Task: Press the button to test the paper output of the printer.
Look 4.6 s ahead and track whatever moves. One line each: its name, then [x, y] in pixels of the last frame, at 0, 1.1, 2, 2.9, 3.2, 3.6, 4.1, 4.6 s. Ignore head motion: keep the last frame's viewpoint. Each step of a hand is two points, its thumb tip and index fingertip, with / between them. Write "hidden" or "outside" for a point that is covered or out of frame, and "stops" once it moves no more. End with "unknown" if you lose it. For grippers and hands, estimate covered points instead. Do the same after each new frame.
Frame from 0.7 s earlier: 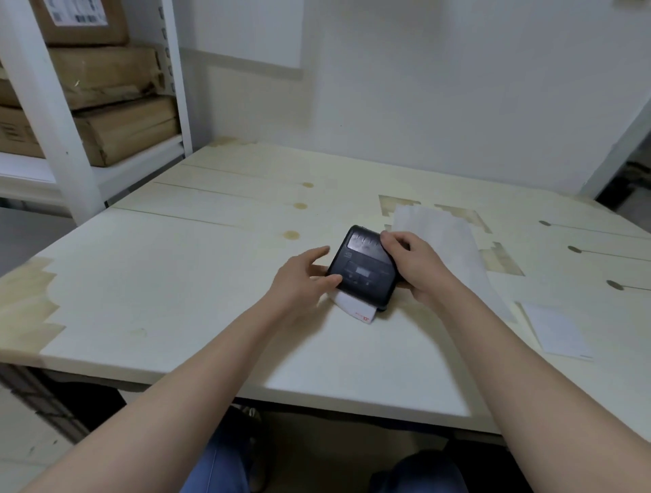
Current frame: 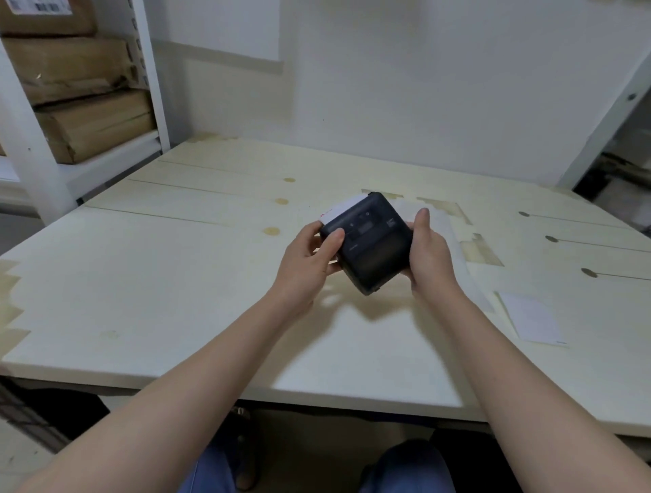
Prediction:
black portable label printer: [368, 242] [344, 227] [331, 216] [331, 211] [332, 211] [333, 211] [333, 210] [338, 210]
left hand: [339, 231]/[342, 226] [325, 228]/[302, 210] [316, 221]/[303, 198] [316, 217]/[302, 194] [317, 217]/[304, 192] [319, 217]/[307, 191] [319, 218]/[307, 191] [314, 212]/[311, 193]
right hand: [422, 208]/[385, 223] [364, 201]/[365, 215] [342, 229]/[353, 209] [349, 223]/[354, 202] [346, 227]/[355, 202] [345, 226]/[357, 201] stops

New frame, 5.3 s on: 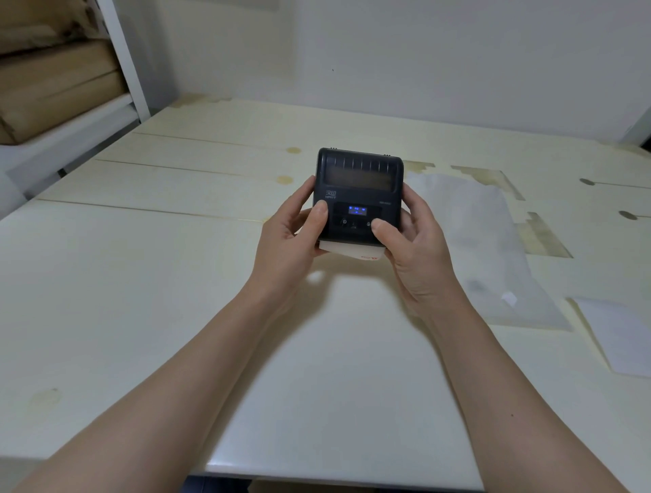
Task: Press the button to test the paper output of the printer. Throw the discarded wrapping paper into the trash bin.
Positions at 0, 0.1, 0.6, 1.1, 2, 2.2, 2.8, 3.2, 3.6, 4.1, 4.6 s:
black portable label printer: [358, 196] [358, 196] [346, 195] [315, 196] [312, 208] [303, 203] stops
translucent white wrapping bag: [477, 249] [477, 249] [477, 249] [477, 249] [477, 249] [477, 249] [496, 257] [514, 279] [568, 374] outside outside
small white paper slip: [617, 335] [617, 335] [617, 335] [617, 335] [617, 335] [617, 335] [595, 315] [581, 296] [601, 343] outside outside
left hand: [327, 206]/[320, 176] [327, 206]/[319, 176] [313, 200]/[299, 183] [289, 200]/[273, 187] [281, 210]/[270, 192] [349, 211]/[337, 176] [430, 278]/[425, 225] [427, 310]/[438, 252] [496, 343]/[488, 302] outside outside
right hand: [374, 225]/[389, 182] [374, 227]/[389, 184] [389, 196]/[366, 191] [391, 198]/[388, 197] [410, 221]/[412, 199] [515, 244]/[513, 224] [627, 313]/[626, 304] [618, 294]/[590, 296] [639, 342]/[624, 356] outside outside

